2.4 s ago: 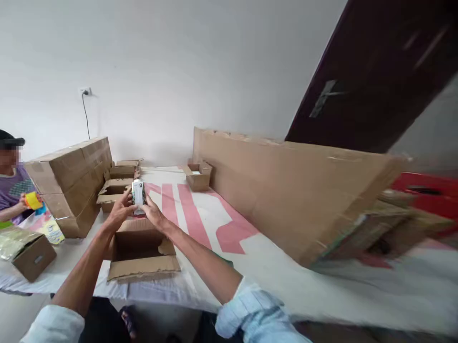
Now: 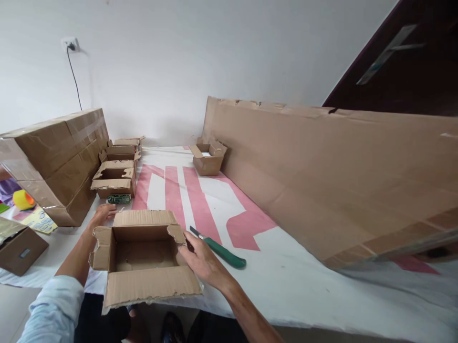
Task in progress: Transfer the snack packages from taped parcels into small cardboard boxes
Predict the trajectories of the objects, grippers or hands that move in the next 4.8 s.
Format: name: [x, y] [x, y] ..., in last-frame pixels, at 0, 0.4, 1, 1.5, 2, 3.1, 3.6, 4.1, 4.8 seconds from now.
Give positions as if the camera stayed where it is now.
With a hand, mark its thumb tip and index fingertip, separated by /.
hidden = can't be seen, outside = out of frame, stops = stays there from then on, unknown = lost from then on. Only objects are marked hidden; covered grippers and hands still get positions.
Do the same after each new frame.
open empty cardboard box: [145, 259] [126, 227] [110, 211] [108, 205] [109, 200] hidden [111, 190] stops
taped cardboard parcel: [19, 247] [19, 247] [19, 247] [19, 247] [19, 247] [19, 247] [19, 247] [19, 247] [10, 243]
left hand: [119, 199]/[111, 201] [71, 230]/[67, 227] [122, 229]/[111, 228] [123, 221]/[113, 225] [120, 213]/[112, 217] unknown
right hand: [180, 245]/[170, 239] [156, 221]/[153, 219] [162, 228]/[158, 224] [214, 250]/[212, 242] [215, 249]/[214, 243] [216, 249]/[214, 243] [217, 251]/[215, 247] [218, 257]/[217, 254] [218, 254]/[217, 250]

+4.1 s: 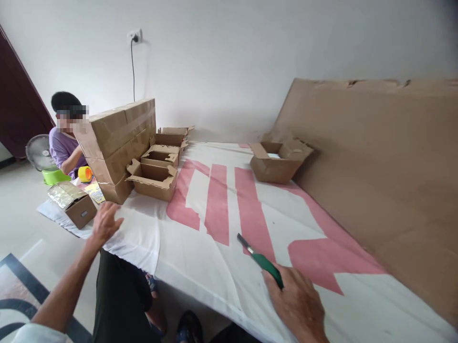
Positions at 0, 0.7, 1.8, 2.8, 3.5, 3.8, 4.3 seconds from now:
taped cardboard parcel: [73, 204] [78, 200] [167, 228] [156, 221] [151, 219] [153, 220] [154, 223]
small blue and white sticker: [84, 213] [84, 213] [84, 213] [84, 213] [84, 213] [175, 230] [176, 235]
left hand: [121, 219]/[123, 211] [85, 206]/[94, 197] [138, 212]/[136, 209] [131, 218]/[127, 208] [127, 213]/[125, 208] [131, 212]/[130, 206] [132, 212]/[133, 206]
right hand: [267, 272]/[267, 268] [269, 269]/[267, 264] [269, 268]/[269, 264] [270, 265]/[268, 261] [251, 250]/[247, 246] [194, 243]/[196, 236] [190, 242]/[193, 245]

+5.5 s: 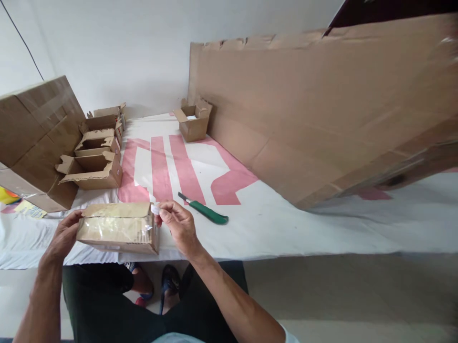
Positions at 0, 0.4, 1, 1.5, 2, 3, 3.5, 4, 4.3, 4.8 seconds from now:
taped cardboard parcel: [119, 228] [129, 235] [129, 235] [129, 235] [129, 235] [133, 231] [159, 224] stops
small blue and white sticker: [155, 209] [128, 236] [68, 237] hidden hidden hidden hidden hidden hidden hidden
left hand: [87, 221]/[86, 213] [114, 232]/[117, 221] [75, 235]/[80, 237] [37, 222]/[42, 223] [49, 221]/[52, 223] [100, 242]/[104, 220] [134, 266]/[119, 215] [134, 245]/[128, 227] [135, 240]/[132, 233] [131, 236]/[133, 235]
right hand: [159, 210]/[157, 214] [137, 230]/[143, 236] [142, 221]/[145, 223] [181, 219]/[189, 222] [178, 221]/[185, 226] [151, 251]/[159, 208] [183, 226]/[182, 219] [186, 223]/[178, 211] [187, 225]/[182, 211] [199, 210]/[182, 203]

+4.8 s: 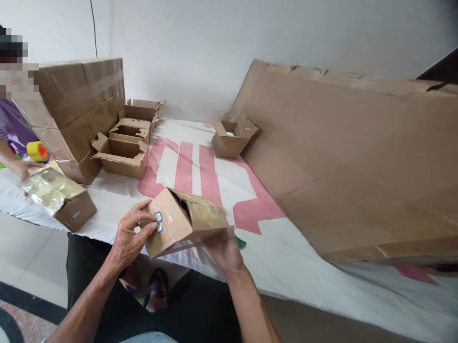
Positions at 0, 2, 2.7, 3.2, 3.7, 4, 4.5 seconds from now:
taped cardboard parcel: [185, 222] hidden hidden [174, 232] [177, 224] [175, 221] [170, 221]
small blue and white sticker: [158, 217] [52, 188] hidden hidden hidden hidden hidden
left hand: [158, 223]/[158, 222] [53, 189]/[55, 190] [70, 183]/[71, 185] [44, 186]/[50, 179] [105, 235]/[111, 230] [150, 251]/[143, 219] [136, 223]/[139, 212]

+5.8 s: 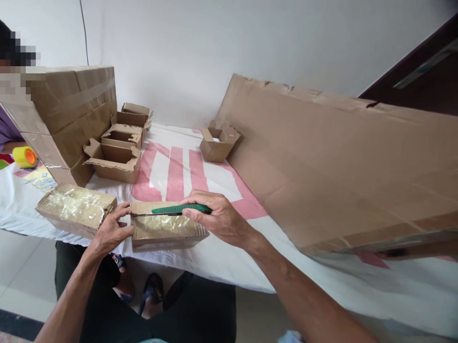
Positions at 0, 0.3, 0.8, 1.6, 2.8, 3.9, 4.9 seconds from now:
green utility knife: [177, 209] [174, 206] [215, 201] [223, 225] hidden [247, 245] [247, 245]
taped cardboard parcel: [168, 227] [168, 227] [166, 220] [173, 217] [173, 229] [180, 230] [184, 231]
red snack package: hidden hidden hidden [171, 224] [171, 224] [168, 233] [163, 234]
left hand: [138, 229]/[142, 214] [138, 229]/[141, 213] [140, 224]/[138, 211] [144, 228]/[138, 194] [142, 218]/[139, 202] [134, 218]/[138, 205] [137, 222]/[142, 210]
right hand: [181, 209]/[177, 213] [175, 205]/[173, 210] [214, 202]/[212, 206] [224, 232]/[220, 222] [191, 220]/[195, 224] [190, 242]/[183, 234] [186, 245]/[182, 247]

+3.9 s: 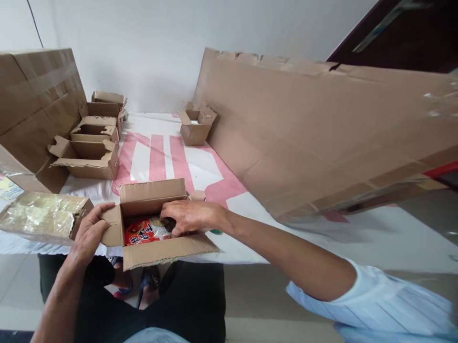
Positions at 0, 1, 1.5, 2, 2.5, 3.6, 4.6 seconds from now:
taped cardboard parcel: [156, 227] [159, 228] [163, 229] [166, 247] stops
red snack package: [147, 231] [143, 233] [160, 219] [130, 170] [128, 162] [141, 153] [145, 140]
left hand: [108, 222]/[114, 206] [111, 226]/[118, 211] [112, 223]/[120, 215] [130, 188]/[136, 187] [116, 161]/[121, 156] [140, 169]/[137, 158] [142, 169]/[140, 153]
right hand: [171, 235]/[165, 228] [167, 239]/[164, 241] [173, 204]/[178, 208] [127, 200]/[121, 205] [139, 163]/[132, 163] [146, 154]/[143, 158] [151, 161]/[147, 151]

